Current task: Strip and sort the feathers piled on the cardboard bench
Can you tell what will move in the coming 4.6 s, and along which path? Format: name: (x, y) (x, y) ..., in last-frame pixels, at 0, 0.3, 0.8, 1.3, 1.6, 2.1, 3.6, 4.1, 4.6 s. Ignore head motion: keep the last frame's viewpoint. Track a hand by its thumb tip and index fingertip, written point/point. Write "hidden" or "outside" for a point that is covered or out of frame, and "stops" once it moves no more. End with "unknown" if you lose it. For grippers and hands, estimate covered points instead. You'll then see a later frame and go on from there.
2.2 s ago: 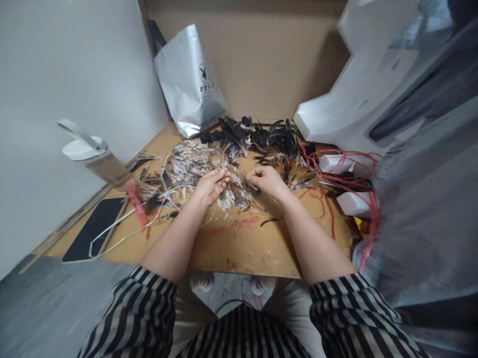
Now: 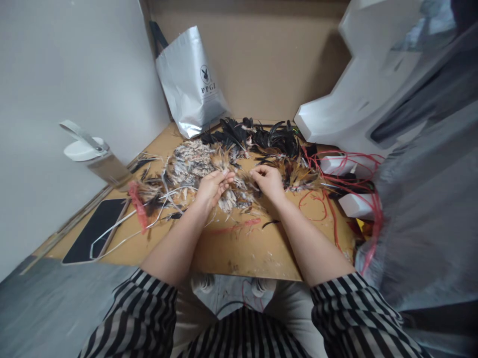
bunch of brown feathers: (223, 163) (222, 163) (223, 164) (226, 166) (232, 170) (237, 172) (233, 169) stops
left hand: (229, 171)/(229, 173) (229, 171)/(229, 173) (230, 172)/(230, 174) (232, 175)/(232, 177) (237, 178)/(239, 179) (242, 182)/(242, 184) (239, 178)/(239, 182) (242, 182)/(244, 182) (240, 179)/(242, 180)
right hand: (251, 173)/(250, 174) (246, 182)/(245, 183) (256, 185)/(258, 187) (252, 176)/(254, 180) (246, 175)/(249, 180) (242, 179)/(245, 180) (259, 183)/(262, 186) (245, 171)/(246, 175) (243, 173)/(244, 176)

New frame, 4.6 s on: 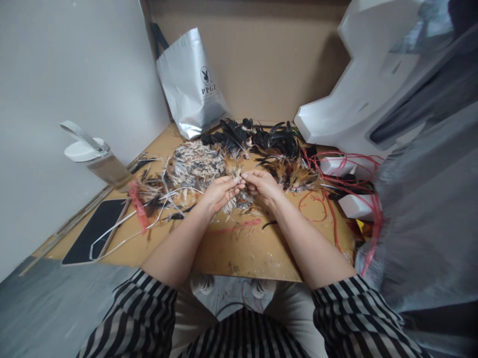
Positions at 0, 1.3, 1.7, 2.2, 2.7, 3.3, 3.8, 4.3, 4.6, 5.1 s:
bunch of brown feathers: (235, 169) (225, 164) (226, 163) (226, 163) (227, 163) (232, 165) (236, 168) (236, 166) (240, 167) (228, 162)
left hand: (240, 180)/(242, 180) (232, 175)/(232, 176) unknown
right hand: (243, 174)/(244, 177) (242, 194)/(244, 193) (242, 196)/(242, 197) (249, 170)/(252, 169) (243, 172)/(243, 175) (238, 177)/(242, 183) (241, 176)/(246, 179) (240, 177)/(244, 180) (242, 176)/(248, 184) (258, 171)/(257, 174)

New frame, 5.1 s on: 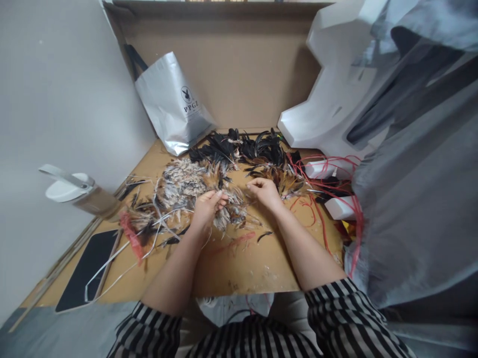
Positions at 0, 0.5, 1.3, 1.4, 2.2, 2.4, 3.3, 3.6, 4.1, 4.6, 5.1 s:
bunch of brown feathers: (217, 182) (218, 183) (220, 187) (221, 187) (225, 188) (221, 185) (218, 185) (222, 188) (223, 189) (224, 189) (217, 184)
left hand: (224, 193)/(226, 197) (224, 194)/(226, 196) (229, 197)/(229, 198) (229, 197)/(229, 199) (232, 200)/(232, 202) (229, 197)/(229, 198) (226, 195)/(227, 195) (229, 198)/(231, 199) (231, 200)/(231, 201) (233, 200)/(234, 203) (225, 194)/(227, 195)
right hand: (247, 186)/(247, 188) (250, 196)/(252, 198) (231, 195)/(232, 195) (231, 196)/(232, 195) (231, 193)/(233, 195) (241, 185)/(241, 189) (241, 189)/(241, 190) (232, 193)/(233, 193) (231, 194)/(231, 193) (231, 194)/(231, 197) (246, 195)/(250, 200)

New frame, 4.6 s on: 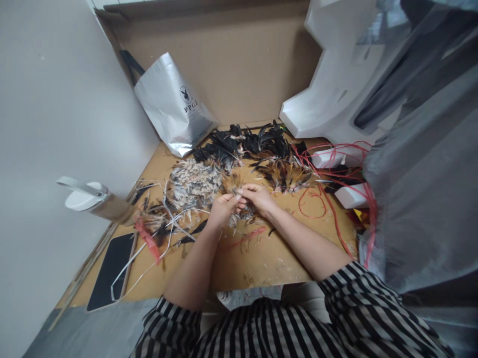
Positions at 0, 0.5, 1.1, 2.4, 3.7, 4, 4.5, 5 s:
bunch of brown feathers: (232, 186) (225, 182) (225, 183) (220, 182) (223, 183) (229, 185) stops
left hand: (242, 197)/(242, 200) (233, 191)/(235, 192) (235, 192)/(236, 192) (228, 189)/(228, 189) (232, 191)/(232, 191) (238, 195)/(239, 195) stops
right hand: (239, 191)/(240, 194) (254, 190)/(258, 195) (256, 175)/(257, 178) (245, 196)/(245, 199) (245, 189)/(248, 190) (244, 189)/(246, 189) (241, 192)/(241, 191) (244, 193)/(238, 187)

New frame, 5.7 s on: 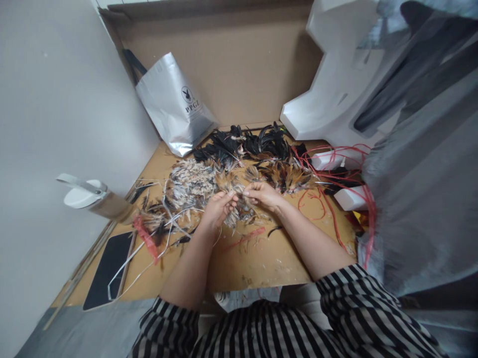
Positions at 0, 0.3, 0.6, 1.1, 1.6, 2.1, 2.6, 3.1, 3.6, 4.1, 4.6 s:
right hand: (244, 194)/(246, 194) (245, 190)/(245, 192) (244, 195)/(240, 196) (244, 195)/(239, 195) (240, 188)/(241, 193) (239, 190)/(242, 192) (246, 190)/(242, 187) (243, 196)/(244, 194) (243, 193)/(242, 188) (243, 189)/(241, 182) (241, 191)/(240, 176)

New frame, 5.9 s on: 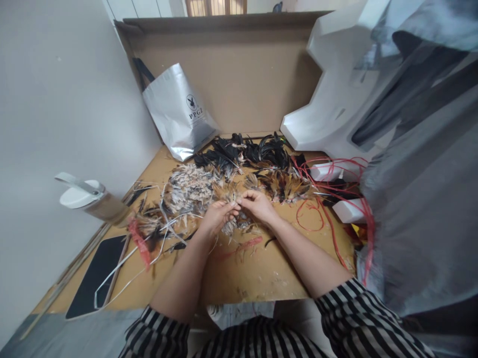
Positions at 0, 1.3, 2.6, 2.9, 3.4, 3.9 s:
bunch of brown feathers: (227, 192) (234, 193) (217, 184) (215, 186) (214, 184) (220, 184)
left hand: (237, 204)/(239, 207) (243, 208)/(241, 213) (227, 195)/(228, 198) (224, 195)/(225, 197) (225, 195)/(226, 198) (228, 196)/(230, 197)
right hand: (237, 200)/(240, 202) (233, 206)/(245, 210) (250, 190)/(248, 189) (250, 196)/(249, 198) (238, 207)/(238, 208) (242, 207)/(245, 209)

